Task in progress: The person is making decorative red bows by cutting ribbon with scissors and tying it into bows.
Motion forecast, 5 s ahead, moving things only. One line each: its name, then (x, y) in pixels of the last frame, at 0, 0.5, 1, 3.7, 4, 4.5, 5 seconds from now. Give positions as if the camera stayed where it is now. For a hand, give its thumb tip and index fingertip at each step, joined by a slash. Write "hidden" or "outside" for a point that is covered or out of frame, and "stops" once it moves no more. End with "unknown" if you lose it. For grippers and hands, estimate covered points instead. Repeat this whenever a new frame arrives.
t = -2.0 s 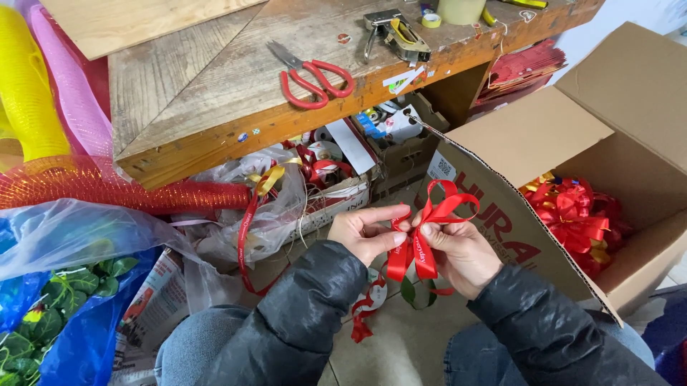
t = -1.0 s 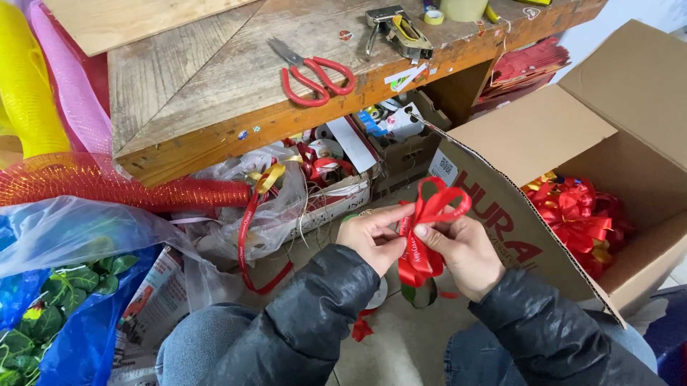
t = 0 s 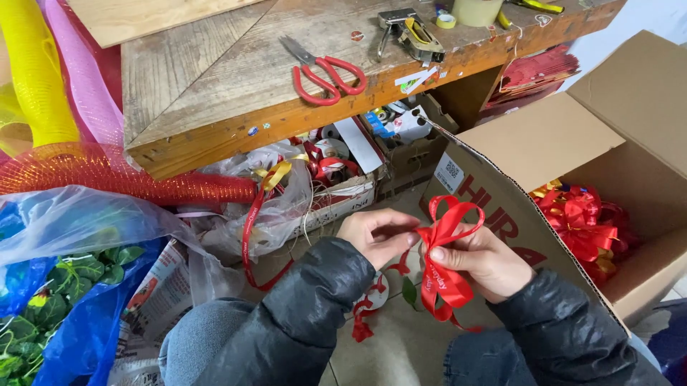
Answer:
red ribbon bow: (445, 255) (465, 234) (457, 231) (413, 264) (404, 313) (419, 246) (443, 229)
left hand: (413, 236)/(416, 219) (407, 235)/(404, 214) (410, 242)/(420, 214) (390, 239)/(392, 250) (430, 259)/(434, 281) (404, 218)/(382, 204) (399, 225)/(397, 202)
right hand: (430, 255)/(422, 245) (454, 238)/(448, 234) (442, 233)/(443, 230) unknown

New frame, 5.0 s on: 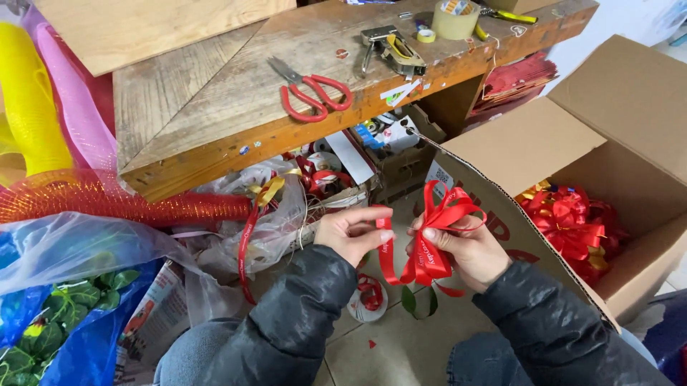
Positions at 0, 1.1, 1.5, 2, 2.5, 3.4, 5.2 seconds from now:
red ribbon bow: (434, 234) (427, 236) (419, 238) (424, 241) (435, 258) (439, 236) hidden
left hand: (391, 232)/(388, 209) (402, 243)/(400, 212) (397, 245)/(405, 216) (395, 246)/(403, 209) (391, 237)/(392, 226) (398, 239)/(404, 213) unknown
right hand: (418, 235)/(414, 223) (412, 233)/(408, 222) (403, 238)/(404, 229) (412, 239)/(411, 226) (412, 261)/(408, 246) (427, 243)/(425, 228) unknown

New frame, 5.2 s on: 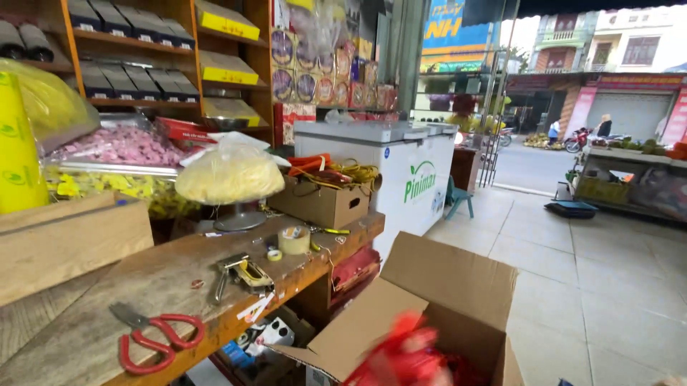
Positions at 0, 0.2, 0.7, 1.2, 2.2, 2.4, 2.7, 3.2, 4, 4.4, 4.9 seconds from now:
red ribbon bow: hidden (418, 326) outside outside outside outside outside outside outside outside outside

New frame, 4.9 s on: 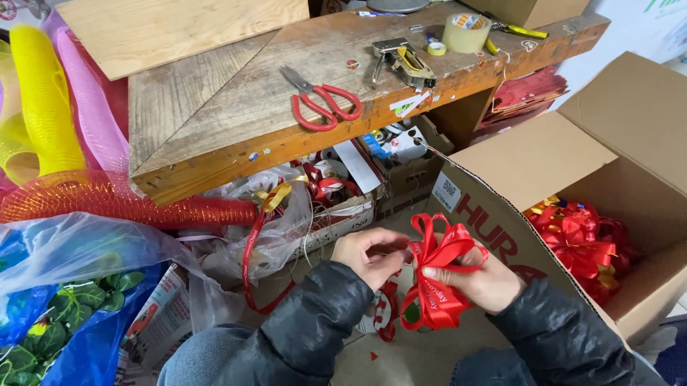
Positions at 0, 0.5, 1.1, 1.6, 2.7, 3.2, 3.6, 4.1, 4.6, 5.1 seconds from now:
red ribbon bow: (438, 270) (429, 252) (392, 237) (293, 221) (317, 229) (275, 210) (271, 209) (291, 214) (270, 208) (299, 213)
red-handled scissors: (319, 100) (319, 100) (319, 100) (319, 100) (319, 100) (308, 95) (356, 134) (371, 244) (311, 98) (307, 101)
gold twist tie: hidden hidden hidden hidden (369, 203) (303, 196) (299, 190) (316, 205) (300, 185) (318, 196)
left hand: (405, 256)/(407, 241) (425, 258)/(408, 240) (401, 242)/(391, 230) (293, 222)/(279, 212) (323, 228)/(320, 220) (276, 209)/(278, 208) (274, 206)/(275, 202) (283, 216)/(290, 203) (264, 207)/(268, 199) (286, 218)/(287, 201)
right hand: (420, 277)/(417, 251) (413, 258)/(411, 246) (419, 231)/(417, 224) (380, 269)/(377, 263) (407, 171)/(406, 161) (321, 113)/(327, 102) (362, 174)/(361, 171) (409, 243)/(348, 249) (308, 105)/(333, 104) (322, 186)/(312, 175)

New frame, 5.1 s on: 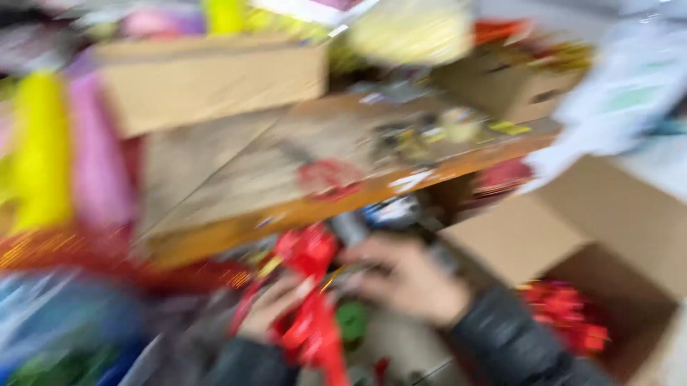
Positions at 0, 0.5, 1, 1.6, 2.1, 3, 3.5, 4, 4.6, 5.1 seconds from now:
red ribbon bow: (309, 289) (318, 261) (388, 333) (385, 321) (376, 308) (412, 344) (394, 316) (404, 322) (411, 332) (434, 338)
gold twist tie: (335, 277) hidden hidden (391, 332) (413, 318) (430, 345) (420, 317) (441, 330) (423, 333) (459, 312)
left hand: (297, 295)/(296, 276) (307, 240)/(302, 247) (386, 330)/(379, 321) (383, 321)/(365, 303) (375, 309)/(365, 301) (394, 332)/(392, 321) (394, 311)/(385, 297) (388, 317)/(387, 303) (407, 321)/(398, 311) (432, 342)/(422, 324)
right hand: (349, 274)/(338, 260) (486, 303)/(481, 306) (407, 329)/(405, 347) (415, 331)/(416, 344) (425, 336)/(417, 315) (429, 346)/(413, 339) (441, 315)/(435, 306) (426, 337)/(423, 319) (433, 340)/(425, 341) (447, 317)/(439, 319)

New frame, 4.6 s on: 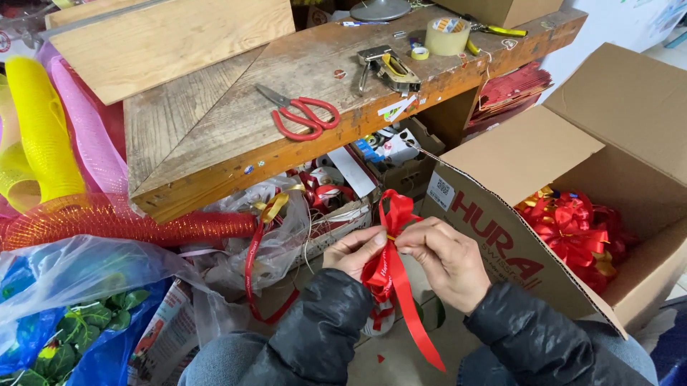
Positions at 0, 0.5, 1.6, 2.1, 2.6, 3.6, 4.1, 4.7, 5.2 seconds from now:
red ribbon bow: (390, 242) (411, 245) (404, 242) (395, 237) (409, 249) (400, 252) (392, 252) (389, 246) (381, 238)
gold twist tie: (394, 239) (433, 217) (404, 241) (393, 237) (445, 255) (430, 245) (424, 240) (419, 236) (411, 218)
left hand: (389, 235)/(382, 228) (411, 249)/(401, 235) (401, 250)/(385, 253) (392, 244)/(375, 247) (405, 253)/(389, 263) (393, 257)/(385, 255) (389, 253)/(383, 252) (380, 245)/(379, 239) (377, 243)/(373, 227)
right hand: (405, 244)/(396, 246) (421, 223)/(414, 227) (410, 238)/(406, 236) (404, 252)/(402, 235) (410, 244)/(415, 252) (402, 246)/(404, 243) (564, 209)/(553, 213) (530, 224)/(522, 232) (493, 214)/(491, 206)

